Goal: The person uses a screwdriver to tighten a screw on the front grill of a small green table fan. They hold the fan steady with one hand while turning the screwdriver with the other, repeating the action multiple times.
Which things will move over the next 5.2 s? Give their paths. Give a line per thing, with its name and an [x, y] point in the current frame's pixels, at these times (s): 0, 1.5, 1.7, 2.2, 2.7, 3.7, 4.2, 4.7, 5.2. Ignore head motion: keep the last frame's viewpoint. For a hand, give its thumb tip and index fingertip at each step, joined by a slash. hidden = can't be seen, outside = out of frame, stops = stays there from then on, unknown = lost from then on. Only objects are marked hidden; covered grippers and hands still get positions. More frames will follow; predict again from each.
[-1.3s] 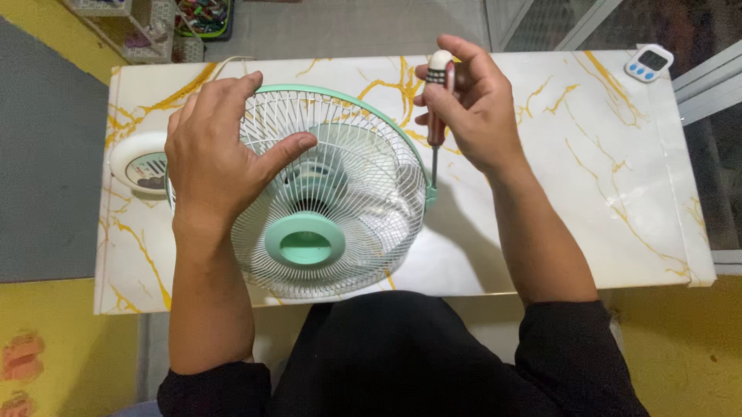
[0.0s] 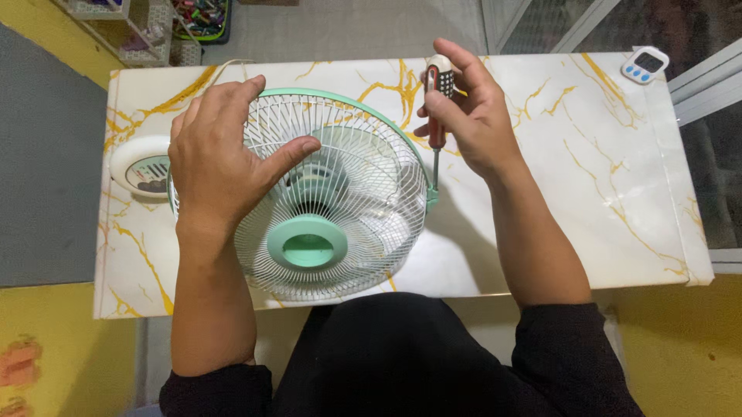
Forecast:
green and white table fan: [306, 193] [291, 189] [289, 188] [293, 184] [301, 184] [299, 188] [314, 189] [310, 189] [307, 190]
left hand: [318, 147]/[255, 91] [274, 181]/[219, 96] [232, 211]/[174, 131] [213, 249]/[212, 201] [215, 250]/[212, 201] [215, 214]/[149, 172] [325, 143]/[266, 73] stops
right hand: [429, 98]/[439, 44] [436, 86]/[457, 42] [446, 74]/[461, 41] [442, 57]/[448, 34] [459, 63]/[466, 32] [442, 62]/[435, 39] [451, 64]/[442, 38] [448, 66]/[448, 38] [438, 72]/[438, 39]

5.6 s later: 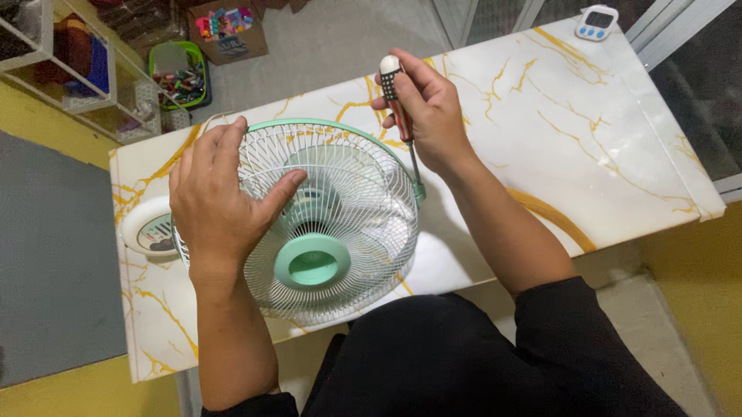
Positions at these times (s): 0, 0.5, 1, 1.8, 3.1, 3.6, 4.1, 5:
right hand: [398, 77]/[391, 54] [391, 81]/[389, 56] [392, 80]/[388, 56] [387, 78]/[384, 59] [387, 79]/[387, 60] [382, 86]/[384, 60] [386, 79]/[377, 64] [383, 98]/[386, 69]

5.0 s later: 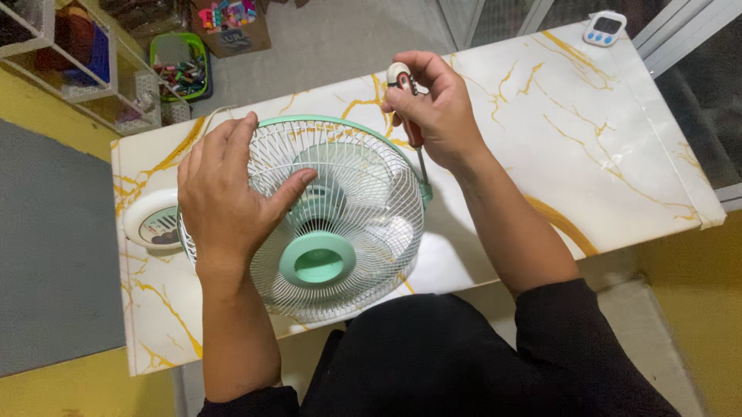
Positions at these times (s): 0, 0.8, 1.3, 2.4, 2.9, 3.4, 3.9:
green and white table fan: [305, 212] [308, 214] [305, 215] [291, 226] [283, 237] [282, 231] [288, 218]
left hand: [314, 173]/[249, 119] [315, 175]/[251, 120] [313, 176]/[250, 122] [313, 191]/[252, 127] [316, 203]/[253, 132] [317, 202]/[253, 131] [304, 174]/[250, 123]
right hand: [394, 95]/[398, 66] [400, 86]/[402, 57] [405, 98]/[401, 62] [405, 99]/[403, 68] [412, 93]/[414, 66] stops

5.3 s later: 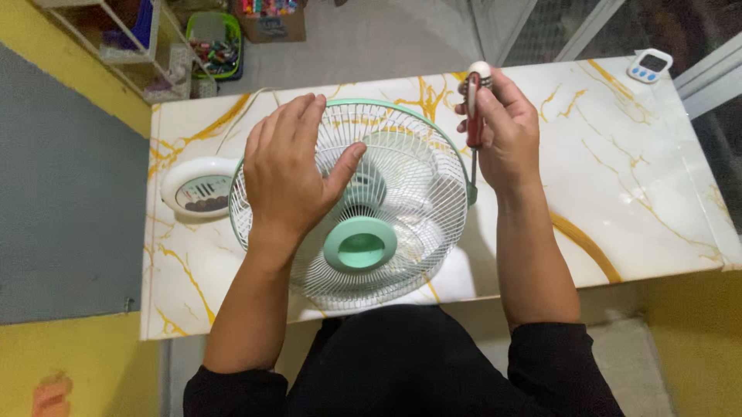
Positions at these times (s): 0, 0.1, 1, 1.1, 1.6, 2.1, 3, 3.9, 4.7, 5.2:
left hand: [361, 147]/[318, 100] [360, 146]/[316, 99] [359, 148]/[314, 99] [360, 149]/[315, 100] [360, 148]/[316, 99] [361, 148]/[317, 99] [362, 148]/[317, 100] [363, 147]/[320, 100] [366, 160]/[324, 106] [266, 247]/[226, 210]
right hand: [482, 93]/[476, 70] [481, 93]/[477, 70] [460, 97]/[475, 63] [468, 93]/[468, 65] [465, 94]/[468, 67] [470, 90]/[474, 62] [470, 86]/[482, 56] [477, 81]/[482, 53] [486, 83]/[475, 62] [480, 93]/[474, 65]

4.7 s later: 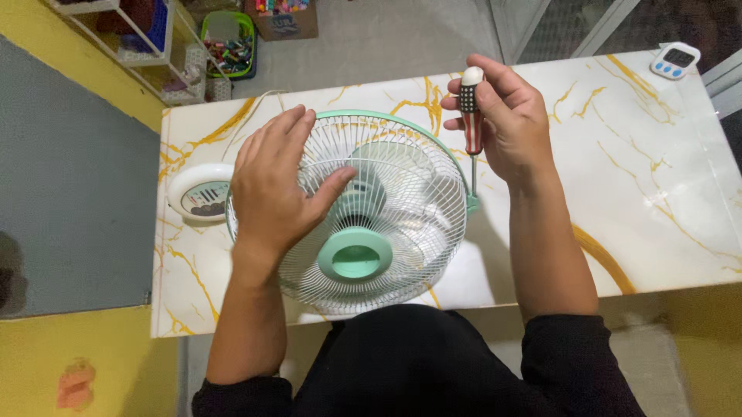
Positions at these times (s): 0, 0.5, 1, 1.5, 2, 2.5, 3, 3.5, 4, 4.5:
green and white table fan: [343, 208] [334, 208] [335, 204] [329, 207] [319, 209] [324, 209] [339, 207] [327, 222] [343, 227] [348, 221]
red-handled screwdriver with white cap: [472, 131] [467, 128] [466, 127] [479, 125] [467, 129] [474, 124] [472, 119] [458, 111] stops
left hand: [352, 171]/[307, 115] [256, 255]/[221, 215] [258, 270]/[243, 235] [282, 233]/[217, 177] [320, 192]/[278, 105] [298, 196]/[255, 127] [267, 278]/[258, 242] [262, 282]/[192, 254] [327, 163]/[277, 123] [337, 170]/[276, 123]
right hand: [482, 86]/[471, 63] [476, 96]/[471, 66] [467, 96]/[470, 69] [488, 90]/[484, 68] [465, 100]/[482, 61] [467, 98]/[495, 49] [481, 80]/[484, 49] [461, 72]/[464, 38] [457, 71]/[459, 36] [451, 72]/[455, 37]

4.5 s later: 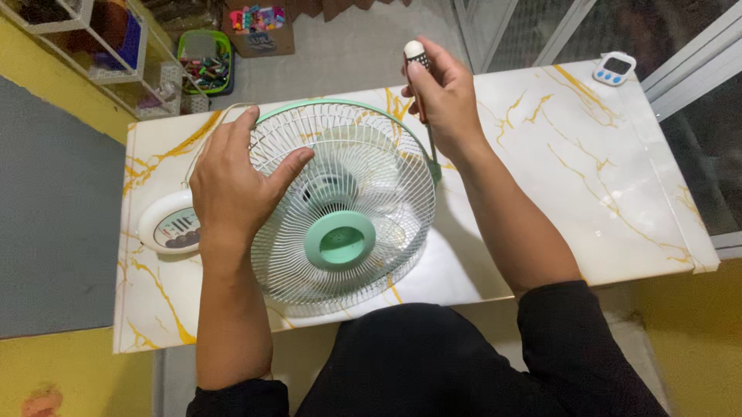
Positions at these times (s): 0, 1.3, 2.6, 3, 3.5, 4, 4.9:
right hand: [411, 69]/[414, 40] [402, 59]/[407, 54] [400, 47]/[403, 53] [416, 56]/[418, 41] [432, 58]/[435, 42] [428, 66]/[436, 43] [433, 74]/[441, 36]

